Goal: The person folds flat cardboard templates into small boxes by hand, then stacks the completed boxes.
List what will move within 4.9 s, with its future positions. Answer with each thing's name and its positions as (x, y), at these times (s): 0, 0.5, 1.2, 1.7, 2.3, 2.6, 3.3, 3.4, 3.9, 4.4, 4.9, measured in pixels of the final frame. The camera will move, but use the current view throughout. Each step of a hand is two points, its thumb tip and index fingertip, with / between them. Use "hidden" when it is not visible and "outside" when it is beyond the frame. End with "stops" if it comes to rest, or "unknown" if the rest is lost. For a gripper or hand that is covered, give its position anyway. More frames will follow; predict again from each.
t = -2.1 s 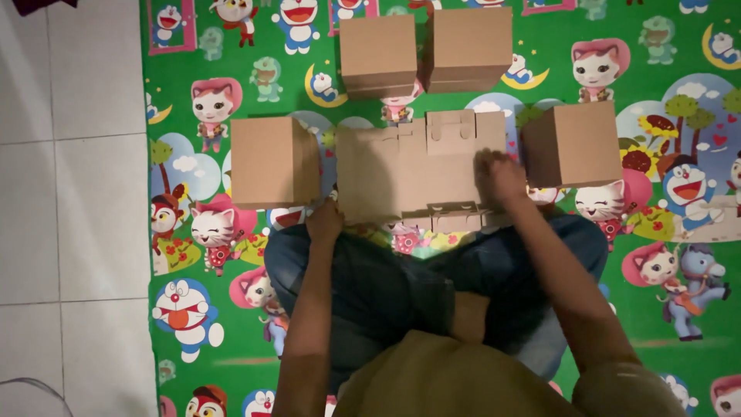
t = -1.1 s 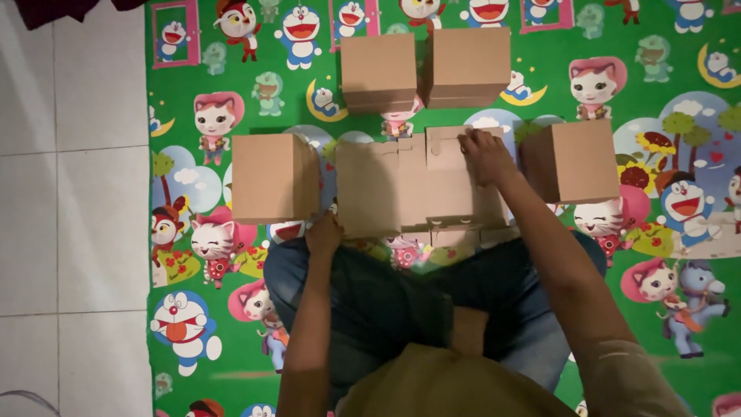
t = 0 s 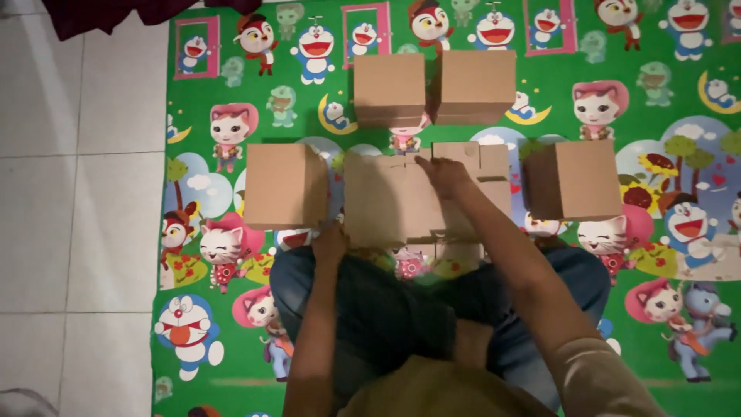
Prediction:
flat cardboard box template: (426, 202) (428, 202) (430, 205) (435, 205) (429, 202) (427, 214) (436, 212) (436, 213) (435, 225) (441, 225) (433, 197)
left hand: (349, 235)/(342, 232) (348, 233)/(342, 230) (346, 233)/(344, 220) (348, 234)/(343, 217) (369, 182)/(380, 164) (369, 187)/(372, 186) (370, 207)/(375, 201) (372, 206)/(378, 201) (385, 224)/(379, 214) (384, 221)/(383, 206) (389, 233)/(389, 219)
right hand: (438, 168)/(416, 155) (442, 200)/(424, 188) (414, 179)/(400, 166) (413, 189)/(394, 188) (409, 199)/(391, 191) (415, 196)/(385, 193) (403, 184)/(379, 192) (395, 195)/(388, 201) (399, 203)/(385, 198) (410, 204)/(414, 205) (507, 223)/(512, 212)

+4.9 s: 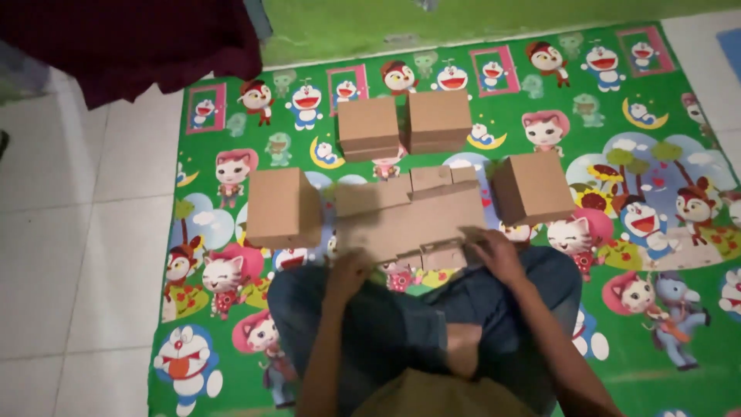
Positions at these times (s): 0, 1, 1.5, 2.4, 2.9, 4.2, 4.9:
left hand: (373, 265)/(372, 253) (370, 267)/(370, 267) (367, 268)/(369, 271) (370, 271)/(372, 274) (380, 277)/(380, 275) (462, 259)/(465, 251) (463, 247)/(466, 248)
right hand: (478, 245)/(482, 235) (468, 249)/(475, 244) (467, 254)/(472, 223) (467, 255)/(456, 234) (471, 259)/(463, 248) (466, 254)/(472, 257) (466, 262)/(468, 262)

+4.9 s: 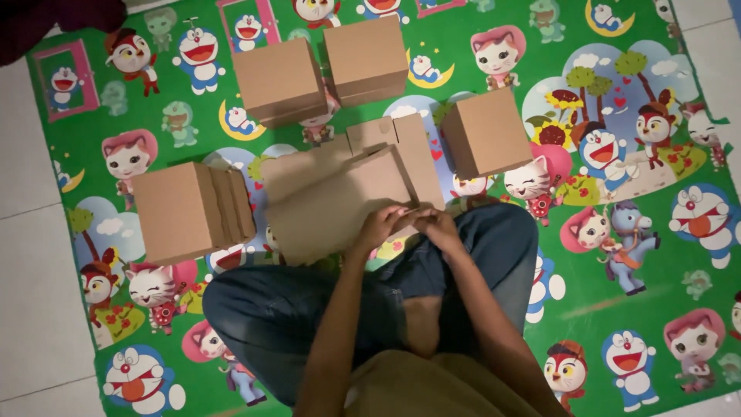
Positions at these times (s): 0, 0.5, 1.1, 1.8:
left hand: (404, 208)/(408, 207) (405, 213)/(412, 201) (400, 216)/(415, 206) (401, 223)/(406, 216)
right hand: (412, 219)/(414, 217) (410, 210)/(412, 209) (409, 215)/(410, 212) (408, 216)/(413, 198)

